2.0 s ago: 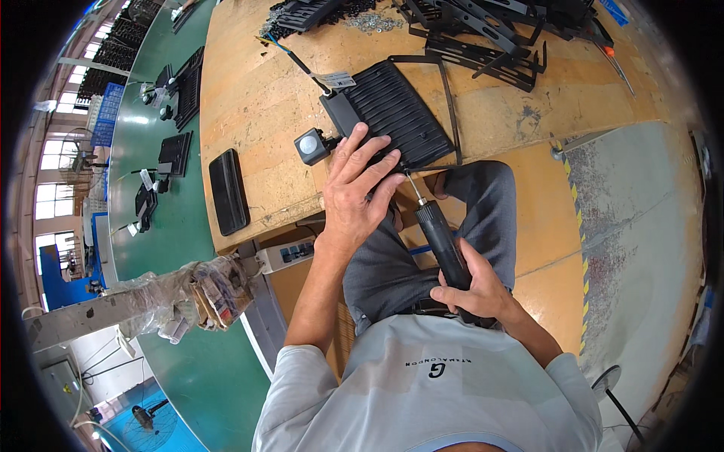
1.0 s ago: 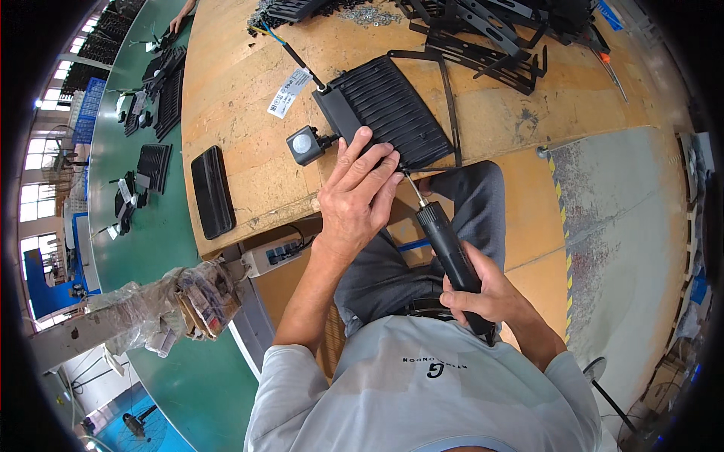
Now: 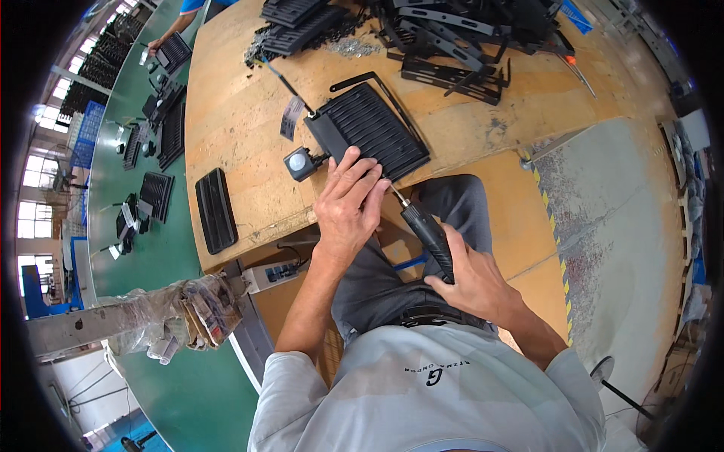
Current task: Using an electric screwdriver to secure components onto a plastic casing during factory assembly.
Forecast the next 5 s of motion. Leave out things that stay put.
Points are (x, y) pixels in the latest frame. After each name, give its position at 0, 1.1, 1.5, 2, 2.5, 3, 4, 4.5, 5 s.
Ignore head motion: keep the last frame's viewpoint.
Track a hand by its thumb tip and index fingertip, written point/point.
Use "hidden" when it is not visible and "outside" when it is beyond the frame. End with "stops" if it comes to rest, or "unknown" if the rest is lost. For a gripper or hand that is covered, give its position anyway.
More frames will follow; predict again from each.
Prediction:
black electric screwdriver: (430, 238) (454, 277) (440, 285) (440, 278) (441, 272) (434, 263) (412, 262) (417, 262) (430, 260)
black ribbed floodlight casing with sensor: (365, 136) (345, 135) (352, 134) (359, 138) stops
small black screw: hidden hidden hidden hidden hidden hidden (354, 202) (367, 201) (391, 194)
left hand: (384, 181)/(382, 169) (344, 182)/(348, 128) (354, 168)/(347, 123) (336, 134)/(342, 109) (251, 78)/(251, 75) (269, 121)/(270, 115) (344, 202)/(352, 196) (360, 202)/(373, 194) (327, 85)/(327, 78)
right hand: (432, 287)/(440, 234) (450, 313)/(448, 283) (444, 329)/(439, 294) (443, 313)/(441, 286) (441, 309)/(444, 288) (434, 311)/(436, 280) (413, 313)/(413, 265) (408, 309)/(418, 256) (419, 308)/(425, 262)

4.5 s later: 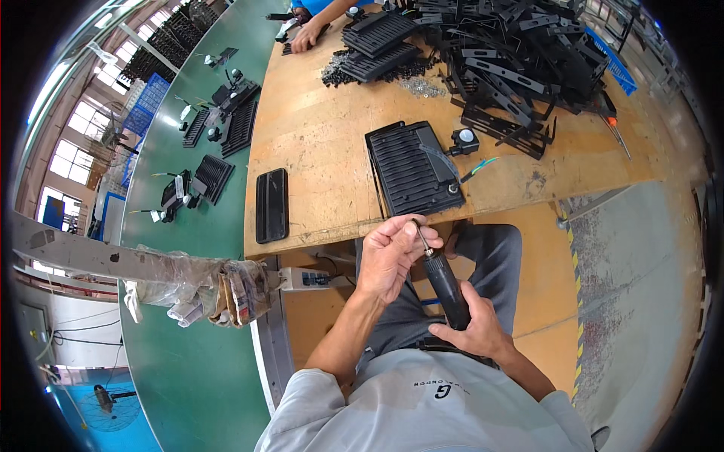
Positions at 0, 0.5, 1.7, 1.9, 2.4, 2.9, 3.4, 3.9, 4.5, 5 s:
black electric screwdriver: (447, 289) (459, 289) (464, 292) (465, 290) (462, 281) (454, 278) stops
small black screw: (415, 224) (435, 225) (438, 228) (436, 224) (436, 216) (430, 213) (427, 210) (430, 207) (436, 211) (442, 205)
left hand: (409, 224)/(421, 219) (397, 116)/(398, 111) (399, 116)/(399, 114) (418, 182)/(417, 180) (421, 183)/(424, 176) (425, 194)/(423, 188) (423, 203)/(422, 197) (423, 202)/(429, 195) (423, 188)/(435, 178) (443, 178)/(456, 167)
right hand: (431, 330)/(449, 285) (441, 331)/(454, 291) (451, 333)/(460, 306) (453, 329)/(462, 307) (447, 318)/(456, 291) (440, 313)/(449, 293) (435, 313)/(443, 287) stops

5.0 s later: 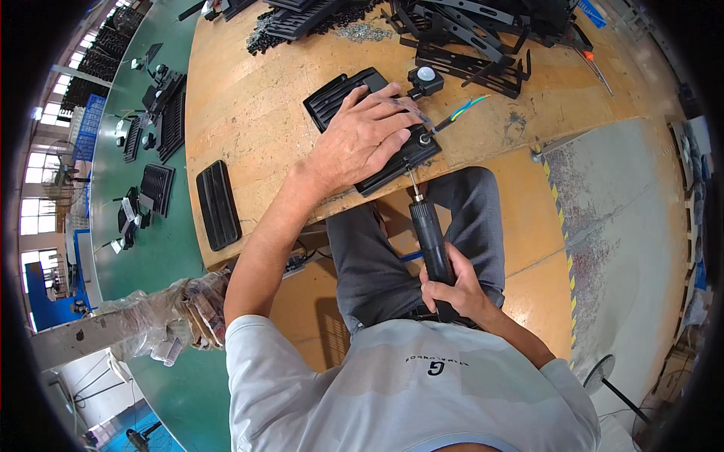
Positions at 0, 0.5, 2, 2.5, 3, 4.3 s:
black electric screwdriver: (432, 246) (446, 242) (498, 232) (428, 254) (394, 277) (411, 285)
black ribbed floodlight casing with sensor: (373, 130) (373, 131) (390, 116) (270, 384) (243, 397) hidden
left hand: (404, 135)/(417, 120) (407, 136)/(418, 119) (449, 138)/(446, 128) (203, 400)/(217, 385) (240, 377)/(232, 378) (281, 280)/(273, 278)
right hand: (422, 287)/(424, 258) (440, 281)/(441, 251) (494, 272)/(501, 230) (442, 284)/(427, 254) (416, 298)/(396, 274) (424, 314)/(412, 287)

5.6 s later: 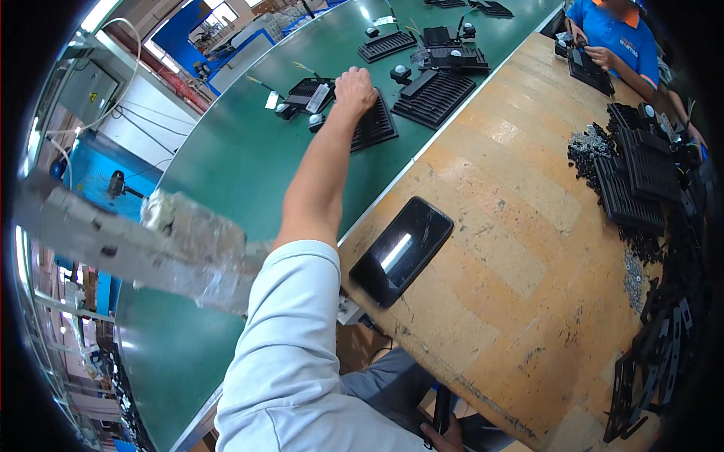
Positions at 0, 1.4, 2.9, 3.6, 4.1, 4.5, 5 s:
black electric screwdriver: (441, 409) (439, 425) (453, 437) stops
black ribbed floodlight casing with sensor: (368, 121) (464, 74) (558, 368) stops
black U-shaped mounting bracket: hidden hidden hidden hidden (526, 337) (539, 350) (537, 366)
left hand: (366, 85)/(363, 80) outside (641, 405)/(655, 390) unknown
right hand: (419, 427)/(435, 409) (413, 440)/(434, 426) (426, 451)/(453, 437) (433, 449)/(455, 442) (426, 443)/(448, 435) stops

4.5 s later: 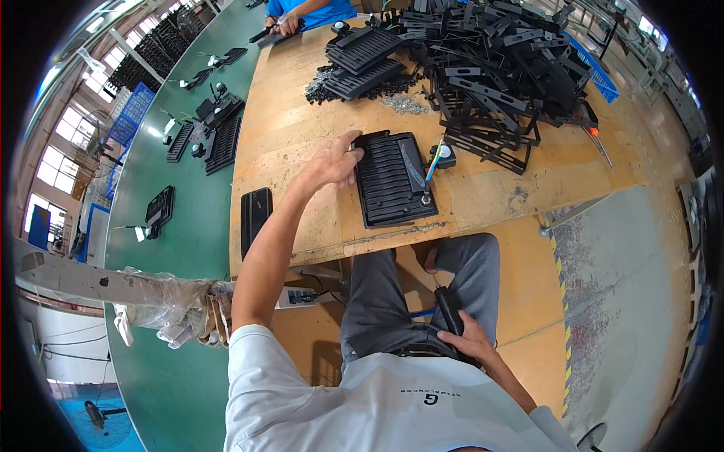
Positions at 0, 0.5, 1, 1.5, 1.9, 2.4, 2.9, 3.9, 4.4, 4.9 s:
black electric screwdriver: (449, 312) (451, 312) (454, 310) (459, 313) (461, 315) (456, 311) (464, 310) (424, 293) (430, 300) (424, 298)
left hand: (357, 158)/(354, 148) (361, 140)/(357, 140) (332, 115)/(325, 109) (311, 109)/(308, 106) (316, 104)/(316, 100) (319, 112)/(319, 111) (310, 103)/(309, 101) (372, 221)/(380, 212) (384, 229)/(391, 222) (388, 236)/(399, 236)
right hand: (439, 335)/(453, 314) (441, 334)/(452, 315) (442, 333)/(454, 314) (445, 333)/(464, 318) (447, 336)/(471, 314) (444, 333)/(463, 315) (449, 332)/(467, 311) (415, 336)/(419, 297) (444, 333)/(411, 306) (408, 339)/(420, 298)

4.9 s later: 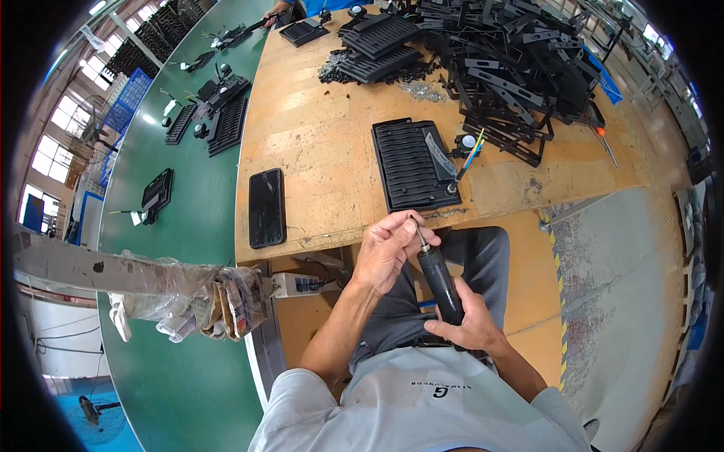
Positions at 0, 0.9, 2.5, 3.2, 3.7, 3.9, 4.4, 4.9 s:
black electric screwdriver: (441, 285) (459, 295) (473, 294) (465, 285) (460, 286) stops
black ribbed floodlight casing with sensor: (416, 166) (416, 166) (427, 182) stops
black U-shaped mounting bracket: (379, 168) (379, 168) (395, 166) (392, 166) (396, 177) (396, 177) (389, 186) (394, 189)
small black screw: (414, 220) (435, 230) (454, 231) (445, 225) (439, 223) stops
left hand: (409, 220)/(420, 221) (400, 96)/(401, 90) (422, 182)/(425, 177) (424, 185)/(426, 177) (433, 208)/(435, 203) (433, 211)/(437, 205) (432, 218)/(436, 212) (431, 228)/(437, 218)
right hand: (425, 327)/(436, 286) (441, 336)/(453, 291) (459, 328)/(467, 308) (454, 321)/(457, 296) (447, 323)/(455, 292) (447, 322)/(455, 288) (443, 322)/(452, 293) (444, 321)/(451, 296)

